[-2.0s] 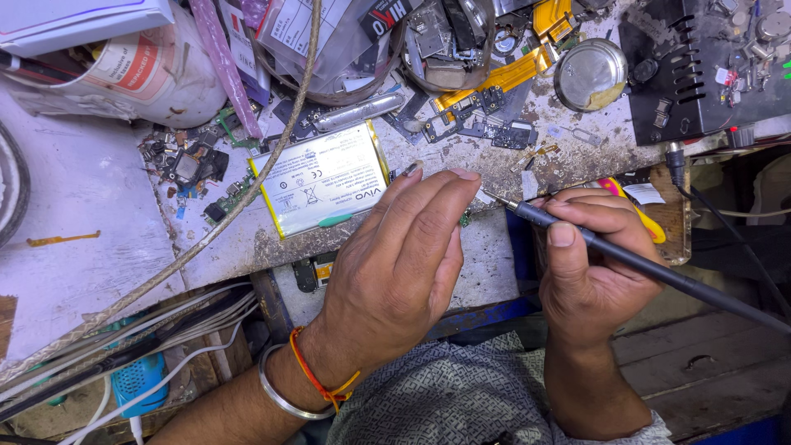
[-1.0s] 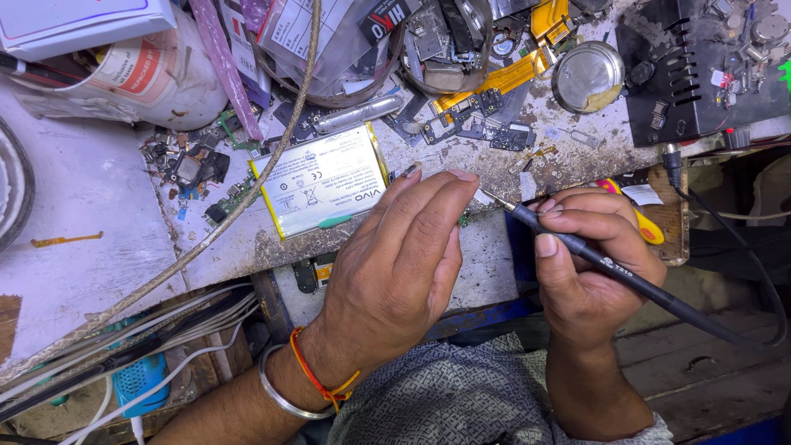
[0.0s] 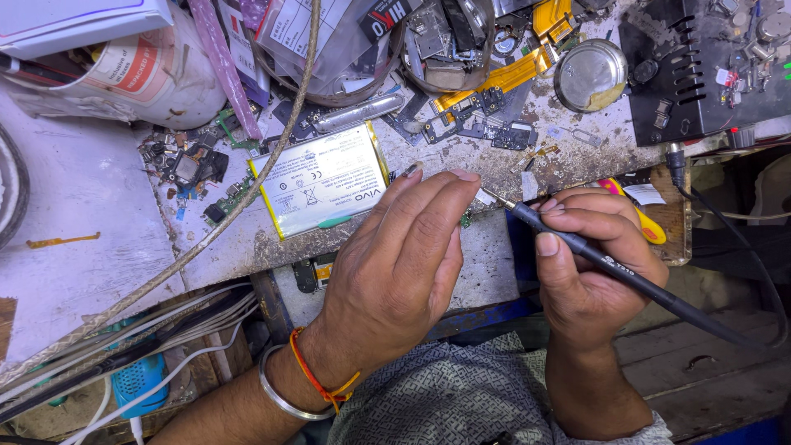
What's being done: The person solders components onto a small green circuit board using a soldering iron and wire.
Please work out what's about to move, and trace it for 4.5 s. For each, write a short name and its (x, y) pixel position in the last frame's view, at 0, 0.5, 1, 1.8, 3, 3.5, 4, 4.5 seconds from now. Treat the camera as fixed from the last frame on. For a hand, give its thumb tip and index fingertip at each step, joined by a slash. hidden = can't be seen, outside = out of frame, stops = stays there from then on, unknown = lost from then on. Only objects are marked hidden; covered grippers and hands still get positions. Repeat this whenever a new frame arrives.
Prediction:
black soldering iron: (596, 256) (595, 254) (596, 253) (597, 254) (605, 249) (620, 245) (630, 251) (645, 258)
left hand: (456, 231)/(469, 180) (456, 230)/(469, 178) (456, 230)/(469, 178) (456, 231)/(469, 179) (453, 228)/(464, 178) (453, 229)/(465, 179) (460, 234)/(468, 185) (482, 261)/(481, 191)
right hand: (541, 232)/(556, 217) (541, 230)/(555, 215) (543, 229)/(557, 214) (544, 232)/(559, 216) (578, 222)/(568, 238) (612, 237)/(585, 231) (617, 250)/(609, 224) (628, 260)/(614, 229)

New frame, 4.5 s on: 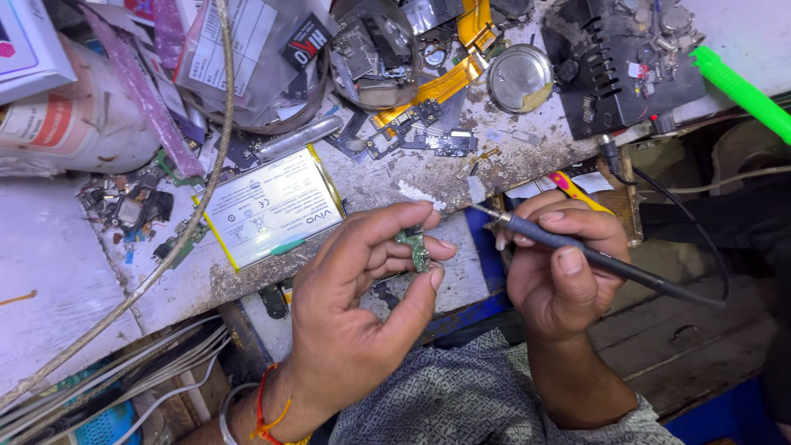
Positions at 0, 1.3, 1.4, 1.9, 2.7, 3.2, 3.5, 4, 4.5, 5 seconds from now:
black soldering iron: (583, 253) (514, 281) stops
small green circuit board: (415, 247) (410, 234) stops
left hand: (431, 272)/(420, 206) (418, 254)/(417, 191) stops
right hand: (568, 256)/(555, 228) (478, 278)/(493, 259) (474, 277)/(490, 258) stops

